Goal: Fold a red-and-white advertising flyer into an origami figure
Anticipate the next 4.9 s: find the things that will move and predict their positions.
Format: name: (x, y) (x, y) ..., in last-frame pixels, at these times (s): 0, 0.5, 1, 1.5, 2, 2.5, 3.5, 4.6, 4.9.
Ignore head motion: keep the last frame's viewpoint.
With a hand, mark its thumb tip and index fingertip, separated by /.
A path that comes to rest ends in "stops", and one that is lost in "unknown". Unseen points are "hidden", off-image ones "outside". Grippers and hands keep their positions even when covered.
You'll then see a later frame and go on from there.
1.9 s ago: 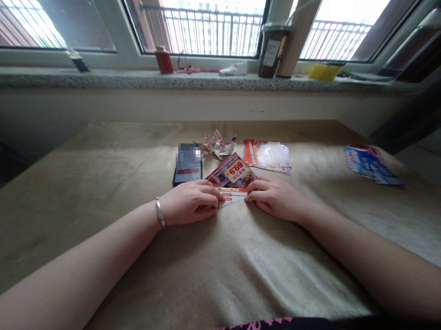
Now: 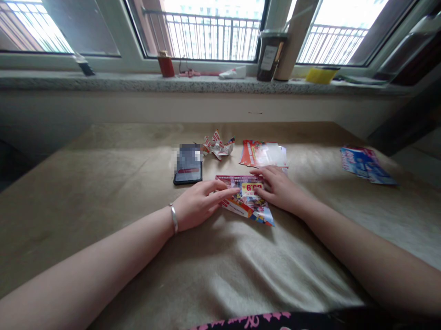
colorful folded advertising flyer: (247, 196) (246, 198) (242, 192) (240, 188) (239, 187) (240, 186) (243, 181) stops
left hand: (220, 201)/(239, 192) (216, 193)/(224, 197) (225, 219)/(240, 211) (224, 204)/(225, 203) (224, 206)/(233, 195) (224, 205)/(234, 201) (223, 208)/(236, 199) stops
right hand: (256, 189)/(250, 176) (260, 185)/(257, 186) (265, 179)/(254, 177) (261, 191)/(258, 190) (259, 206)/(245, 203) (259, 204)/(252, 207) (256, 189)/(256, 192) (255, 184)/(261, 188) (256, 185)/(263, 188)

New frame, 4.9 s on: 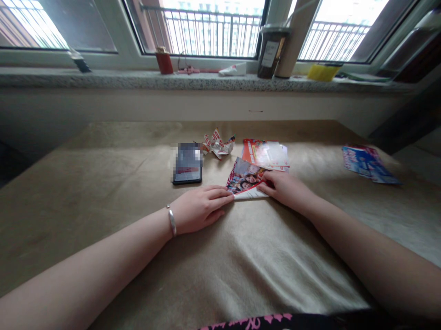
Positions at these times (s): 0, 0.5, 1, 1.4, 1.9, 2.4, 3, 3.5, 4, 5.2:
left hand: (223, 211)/(237, 200) (220, 205)/(231, 196) (221, 209)/(234, 186) (224, 212)/(234, 195) (223, 211)/(233, 193) (219, 203)/(229, 193) (222, 207)/(230, 195) (223, 209)/(232, 198) (222, 206)/(228, 202) (226, 205)/(233, 199)
right hand: (259, 186)/(266, 189) (256, 189)/(259, 190) (255, 197)/(255, 198) (255, 195)/(254, 198) (249, 194)/(250, 199) (255, 186)/(248, 184) (255, 184)/(257, 186) (246, 191)/(242, 189) (237, 191)/(241, 193) (239, 188)/(241, 188)

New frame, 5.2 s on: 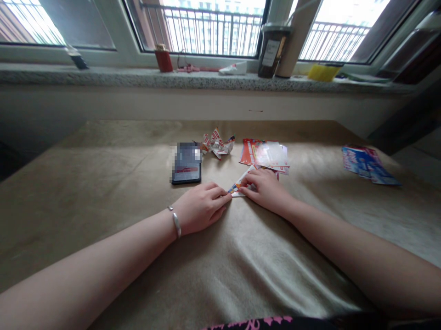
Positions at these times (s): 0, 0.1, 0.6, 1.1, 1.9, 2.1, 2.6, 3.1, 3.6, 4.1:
left hand: (227, 206)/(234, 200) (226, 206)/(234, 200) (228, 205)/(233, 199) (227, 206)/(232, 200) (222, 204)/(231, 202) (222, 204)/(232, 202) (224, 205)/(233, 200) (225, 204)/(231, 201) (223, 205)/(228, 201) (219, 203)/(224, 203)
right hand: (240, 189)/(242, 188) (239, 189)/(242, 188) (239, 189)/(242, 189) (237, 197)/(233, 198) (239, 197)/(234, 198) (237, 194)/(238, 192) (237, 192)/(242, 191) stops

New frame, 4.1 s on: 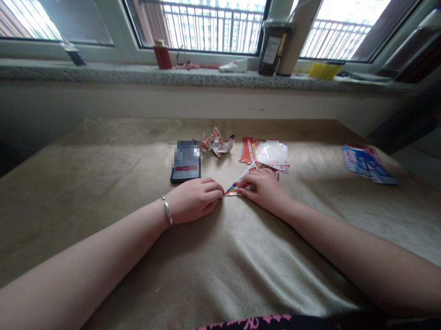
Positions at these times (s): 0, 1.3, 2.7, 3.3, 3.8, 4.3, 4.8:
left hand: (218, 200)/(223, 200) (225, 203)/(233, 197) (222, 203)/(233, 197) (224, 207)/(234, 199) (225, 211)/(237, 198) stops
right hand: (237, 191)/(241, 190) (240, 194)/(235, 196) (242, 195)/(233, 195) (243, 193)/(236, 195) (245, 191)/(238, 194) (252, 189)/(246, 192) (258, 187)/(254, 191)

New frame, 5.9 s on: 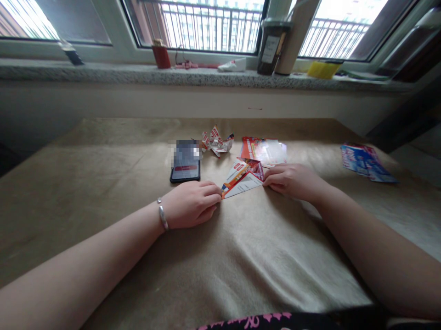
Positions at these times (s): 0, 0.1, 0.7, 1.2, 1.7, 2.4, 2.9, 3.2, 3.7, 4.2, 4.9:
colorful folded advertising flyer: (243, 178) (243, 178) (244, 179) (238, 182) (238, 184) (234, 185) (235, 190) stops
left hand: (215, 206)/(220, 207) (215, 206)/(219, 207) (215, 202)/(216, 208) (225, 208)/(230, 210) (228, 211)/(237, 189) (231, 211)/(232, 186) (225, 203)/(234, 188) (224, 203)/(235, 191) (222, 198)/(221, 193) (221, 205)/(233, 197) (225, 217)/(237, 197)
right hand: (270, 183)/(266, 188) (271, 183)/(267, 188) (274, 184)/(269, 188) (258, 182)/(254, 176) (248, 188)/(249, 175) (246, 189)/(246, 177) (255, 181)/(251, 186) (252, 195)/(246, 193) (254, 210)/(246, 194) (255, 206)/(252, 197) (256, 202)/(253, 203)

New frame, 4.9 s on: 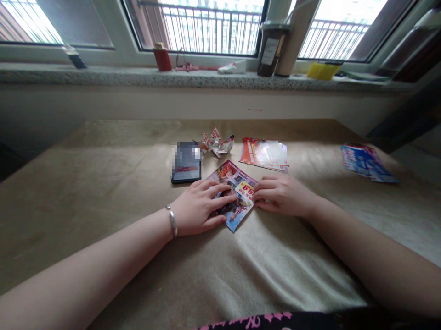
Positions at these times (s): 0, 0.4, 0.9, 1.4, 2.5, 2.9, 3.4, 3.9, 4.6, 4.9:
colorful folded advertising flyer: (234, 192) (235, 192) (234, 190) (231, 188) (237, 176) (235, 179) (234, 177) (231, 179) (229, 187) (229, 187)
left hand: (227, 219)/(238, 199) (228, 218)/(237, 196) (227, 219)/(236, 193) (227, 214)/(239, 203) (215, 185)/(222, 184) (218, 195)/(215, 194) (216, 194)/(210, 192) (216, 191)/(222, 173) (223, 210)/(221, 211) (223, 213)/(231, 202)
right hand: (256, 204)/(254, 204) (256, 201)/(255, 203) (256, 196)/(253, 199) (254, 200)/(250, 204) (252, 187)/(247, 169) (260, 187)/(249, 177) (259, 186)/(249, 175) (258, 189)/(253, 189) (255, 202)/(251, 205) (253, 203)/(250, 209)

